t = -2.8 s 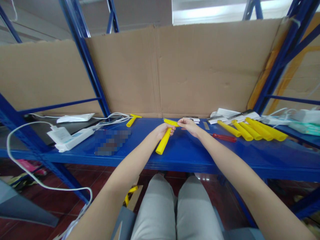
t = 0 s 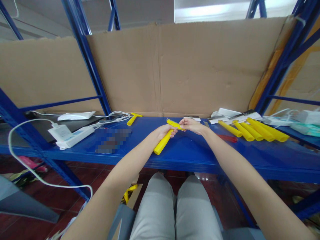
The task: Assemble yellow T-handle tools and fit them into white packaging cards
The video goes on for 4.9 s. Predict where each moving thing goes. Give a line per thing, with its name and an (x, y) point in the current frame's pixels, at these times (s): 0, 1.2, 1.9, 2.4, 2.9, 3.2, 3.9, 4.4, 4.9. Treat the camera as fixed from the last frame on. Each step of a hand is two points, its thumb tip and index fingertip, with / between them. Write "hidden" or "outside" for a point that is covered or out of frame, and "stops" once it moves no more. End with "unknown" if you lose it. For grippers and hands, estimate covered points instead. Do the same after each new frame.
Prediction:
red-handled screwdriver: (219, 136) (219, 136) (212, 133) (206, 118) (200, 116) (200, 117) (198, 117) (198, 117) (195, 116)
left hand: (177, 130)/(178, 128) (171, 122)/(171, 121) (168, 121)/(167, 119) (168, 124)/(168, 122) (169, 124)/(170, 122) stops
right hand: (179, 129)/(180, 124) (189, 115)/(189, 115) (212, 134)/(215, 137) (208, 120)/(209, 120) (204, 116)/(204, 115) (203, 116)/(203, 116) (203, 117)/(202, 116) (202, 116)/(201, 116) (201, 114)/(200, 116)

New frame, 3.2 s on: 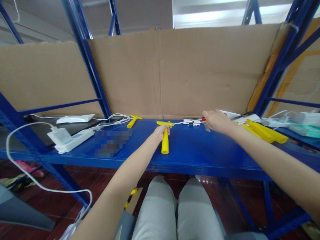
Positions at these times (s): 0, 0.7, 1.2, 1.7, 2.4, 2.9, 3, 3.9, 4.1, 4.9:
yellow T-handle scraper: (166, 136) (166, 136) (166, 136) (166, 135) (161, 131) (158, 126) (157, 126) (153, 122) stops
red-handled screwdriver: (202, 120) (200, 120) (200, 120) (198, 119) (195, 116) (194, 119) (194, 120) (190, 126) stops
left hand: (169, 126)/(170, 124) (170, 126)/(171, 125) (170, 126)/(171, 125) (170, 126)/(171, 125) (167, 120)/(166, 120) (165, 116)/(165, 121) (165, 117)/(165, 120) (161, 116)/(161, 112) stops
right hand: (203, 119)/(203, 118) (203, 119)/(203, 118) (202, 118)/(201, 118) (202, 116)/(200, 118) (199, 114)/(198, 115) (196, 122)/(198, 121) (196, 123)/(198, 122) (192, 129)/(193, 128) stops

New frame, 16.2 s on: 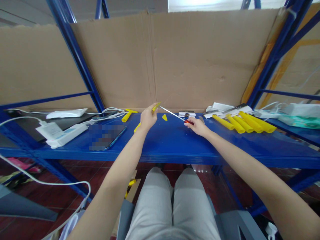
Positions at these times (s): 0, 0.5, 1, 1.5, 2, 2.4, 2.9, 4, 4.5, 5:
yellow T-handle scraper: (148, 117) (148, 117) (148, 117) (149, 123) (150, 128) (153, 129) (157, 127) stops
red-handled screwdriver: (182, 119) (182, 119) (183, 120) (188, 123) (188, 125) (192, 125) (192, 125) (191, 124) (206, 127) (206, 127)
left hand: (156, 108)/(158, 103) (156, 108)/(158, 103) (156, 108)/(158, 103) (160, 118)/(162, 116) (162, 126)/(163, 124) (165, 130)/(166, 125) (164, 129)/(168, 123) (165, 129)/(167, 126) stops
right hand: (184, 123)/(187, 125) (184, 123)/(186, 125) (184, 124)/(187, 126) (190, 126)/(191, 126) (192, 127)/(190, 126) (196, 126)/(195, 126) (195, 125)/(195, 126) (192, 123)/(192, 120) (192, 118)/(187, 118) (188, 120)/(183, 120)

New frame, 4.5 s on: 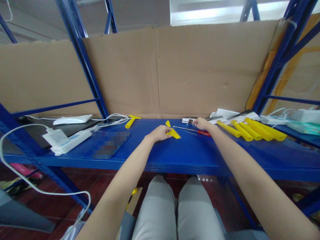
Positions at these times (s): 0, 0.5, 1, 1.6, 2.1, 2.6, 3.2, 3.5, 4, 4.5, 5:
yellow T-handle scraper: (162, 135) (162, 135) (162, 134) (163, 134) (163, 133) (163, 133) (164, 133) (164, 132) (167, 134) (169, 134) (170, 132)
left hand: (171, 136)/(172, 132) (171, 136)/(171, 134) (171, 136)/(172, 131) (170, 135)/(172, 131) (170, 135)/(174, 129) (170, 135)/(172, 130) (170, 135)/(172, 131) (170, 135)/(172, 130) (172, 137)/(180, 129) stops
right hand: (196, 125)/(191, 124) (191, 126)/(186, 126) (191, 126)/(190, 127) (181, 124)/(180, 127) (178, 130)/(175, 133) (183, 130)/(174, 133) (183, 131)/(174, 134) (181, 127)/(175, 127) (177, 132)/(176, 129) (180, 132)/(177, 128) (183, 129)/(180, 124)

